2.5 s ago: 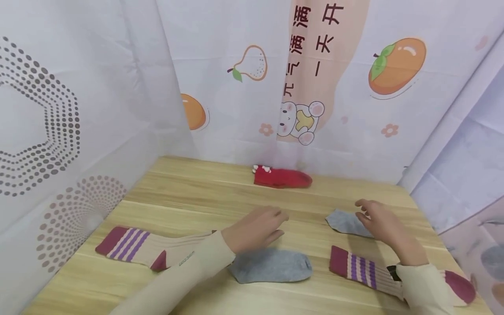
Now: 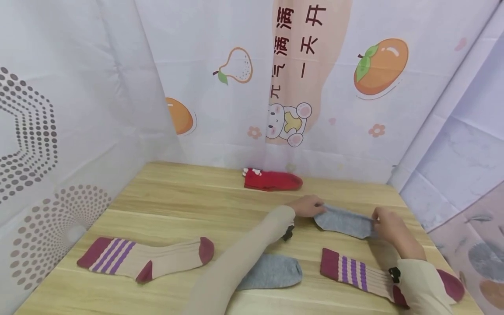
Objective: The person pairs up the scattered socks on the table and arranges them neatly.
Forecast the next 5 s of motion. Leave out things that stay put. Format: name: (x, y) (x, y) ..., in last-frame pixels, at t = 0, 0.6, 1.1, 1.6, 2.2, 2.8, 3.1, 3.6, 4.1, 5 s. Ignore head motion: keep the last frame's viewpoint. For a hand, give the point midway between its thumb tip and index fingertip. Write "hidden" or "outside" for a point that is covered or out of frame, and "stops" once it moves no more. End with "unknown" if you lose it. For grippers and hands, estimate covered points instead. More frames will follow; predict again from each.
gray ankle sock: (346, 222) (340, 220) (335, 217) (327, 217) (311, 220) (294, 227) (281, 233) (267, 253) (264, 269) (265, 272)
left hand: (322, 213) (312, 211) (308, 211) (299, 212) (280, 217) (260, 224) (246, 232) (233, 249) (230, 263) (235, 259)
right hand: (378, 223) (374, 219) (368, 216) (358, 217) (344, 218) (329, 221) (316, 227) (302, 243) (296, 253) (297, 260)

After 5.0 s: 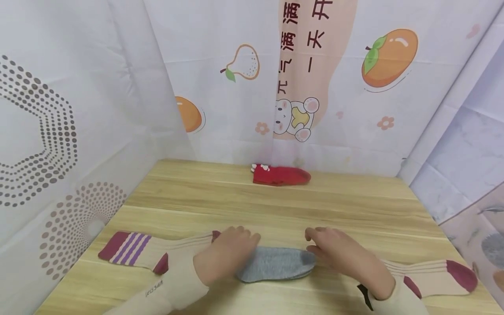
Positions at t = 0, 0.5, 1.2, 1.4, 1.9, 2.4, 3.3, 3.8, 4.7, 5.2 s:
gray ankle sock: (276, 262) (275, 261) (272, 259) (272, 258) (275, 244) (276, 226) (278, 198) (279, 192) stops
gray ankle sock: (277, 279) (275, 278) (268, 277) (268, 274) (272, 258) (271, 238) (275, 205) (277, 199) hidden hidden
left hand: (246, 251) (261, 286) (257, 292) (257, 291) (261, 271) (261, 251) (267, 215) (270, 208) (252, 220) (210, 221)
right hand: (307, 252) (286, 280) (284, 283) (284, 280) (286, 262) (289, 241) (291, 206) (286, 202) (259, 225) (229, 230)

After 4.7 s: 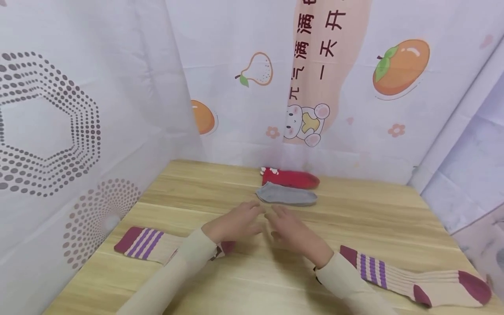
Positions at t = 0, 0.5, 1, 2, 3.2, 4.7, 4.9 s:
beige sock with purple stripes: (169, 246) (169, 246) (169, 246) (173, 246) (207, 237) (271, 248) (271, 255)
left hand: (262, 221) (222, 220) (146, 224) (138, 235) (163, 225) (221, 232) (223, 238)
right hand: (269, 226) (239, 229) (221, 235) (226, 251) (266, 236) (331, 255) (331, 259)

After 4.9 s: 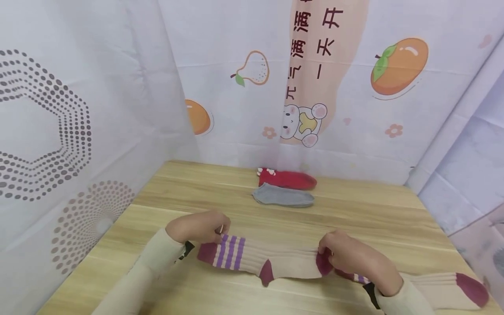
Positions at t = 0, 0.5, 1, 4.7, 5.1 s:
beige sock with purple stripes: (423, 286) (423, 286) (423, 286) (396, 240) (390, 234)
left hand: (218, 242) (220, 245) (238, 243) (341, 233) (330, 226)
right hand: (328, 263) (319, 263) (325, 252) (446, 229) (442, 224)

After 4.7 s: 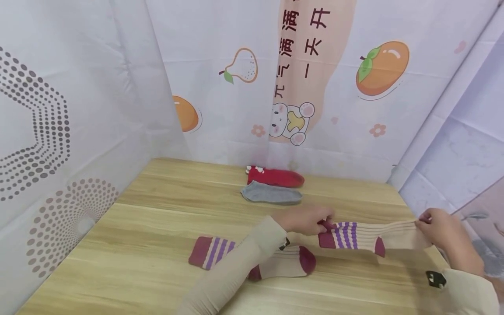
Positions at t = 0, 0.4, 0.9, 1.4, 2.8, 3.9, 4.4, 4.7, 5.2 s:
beige sock with purple stripes: (264, 265) (264, 265) (264, 265) (264, 265) (264, 265) (264, 265) (257, 273) (263, 260) (269, 236)
beige sock with purple stripes: (378, 236) (372, 230) (352, 228) (332, 227) (259, 256) (260, 260) (263, 255) (269, 246) (274, 226)
left hand: (326, 230) (316, 223) (291, 223) (268, 226) (197, 242) (226, 266) (233, 277) (239, 269) (246, 247)
right hand: (424, 224) (420, 220) (399, 217) (383, 215) (304, 246) (290, 258) (280, 271) (283, 258) (288, 238)

